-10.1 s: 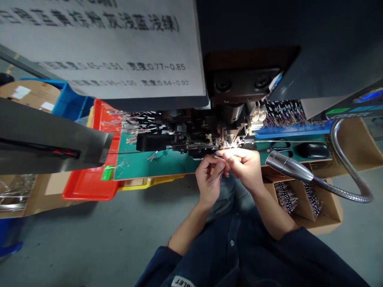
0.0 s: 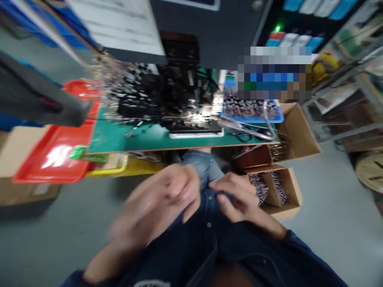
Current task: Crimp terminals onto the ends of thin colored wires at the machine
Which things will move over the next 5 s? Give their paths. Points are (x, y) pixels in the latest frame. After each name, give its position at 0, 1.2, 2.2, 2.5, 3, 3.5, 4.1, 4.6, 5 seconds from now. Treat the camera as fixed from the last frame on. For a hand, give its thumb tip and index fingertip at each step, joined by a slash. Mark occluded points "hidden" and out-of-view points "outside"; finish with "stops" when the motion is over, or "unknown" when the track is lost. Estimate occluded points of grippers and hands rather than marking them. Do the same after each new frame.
right hand: (213, 198)/(206, 186) (178, 161)/(182, 151) (202, 153)/(211, 170) (221, 152)/(223, 176) (223, 144)/(220, 172) (229, 156)/(218, 177) (213, 176)/(212, 183) unknown

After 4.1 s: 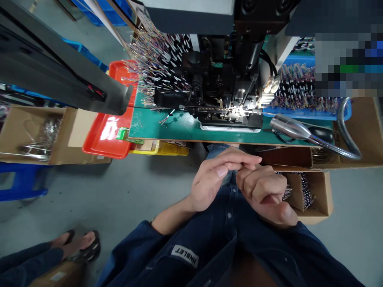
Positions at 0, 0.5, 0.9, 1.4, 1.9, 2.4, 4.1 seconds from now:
left hand: (228, 166)/(257, 162) (228, 168)/(259, 164) (226, 168)/(233, 188) (221, 148)/(228, 141) (230, 161)/(233, 155) (212, 147)/(210, 141) unknown

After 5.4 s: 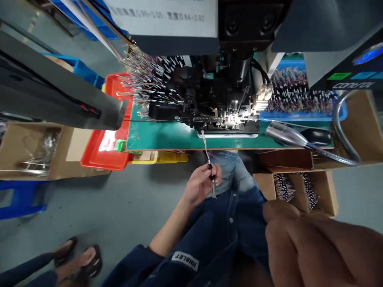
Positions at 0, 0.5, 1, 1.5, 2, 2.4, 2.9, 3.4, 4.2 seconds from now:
short bundle of colored wires: (209, 165) (221, 166) (224, 165) (231, 165) (228, 163) (226, 159) (233, 162) (229, 156) (227, 155)
left hand: (212, 170)/(212, 176) (223, 172)/(220, 181) (227, 171)/(229, 181) (234, 172)/(232, 172) (229, 151)/(227, 152) (233, 152)/(230, 153) (240, 157)/(231, 157) (232, 155)/(226, 158) (228, 153)/(224, 155)

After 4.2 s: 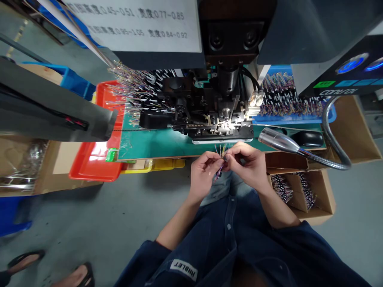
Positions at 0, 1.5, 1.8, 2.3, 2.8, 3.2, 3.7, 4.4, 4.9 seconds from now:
short bundle of colored wires: (221, 163) (226, 165) (224, 163) (219, 153) (216, 147) (215, 144) stops
left hand: (223, 160)/(219, 162) (228, 164)/(223, 164) (230, 164)/(226, 164) (224, 151)/(219, 156) (219, 143)/(217, 147) (217, 140)/(216, 144) (218, 140)/(216, 144) (220, 141)/(215, 148) (219, 141)/(215, 147)
right hand: (225, 155)/(225, 161) (223, 157)/(220, 163) (222, 156)/(220, 163) (222, 149)/(217, 148) (224, 132)/(217, 142) (223, 128)/(217, 139) stops

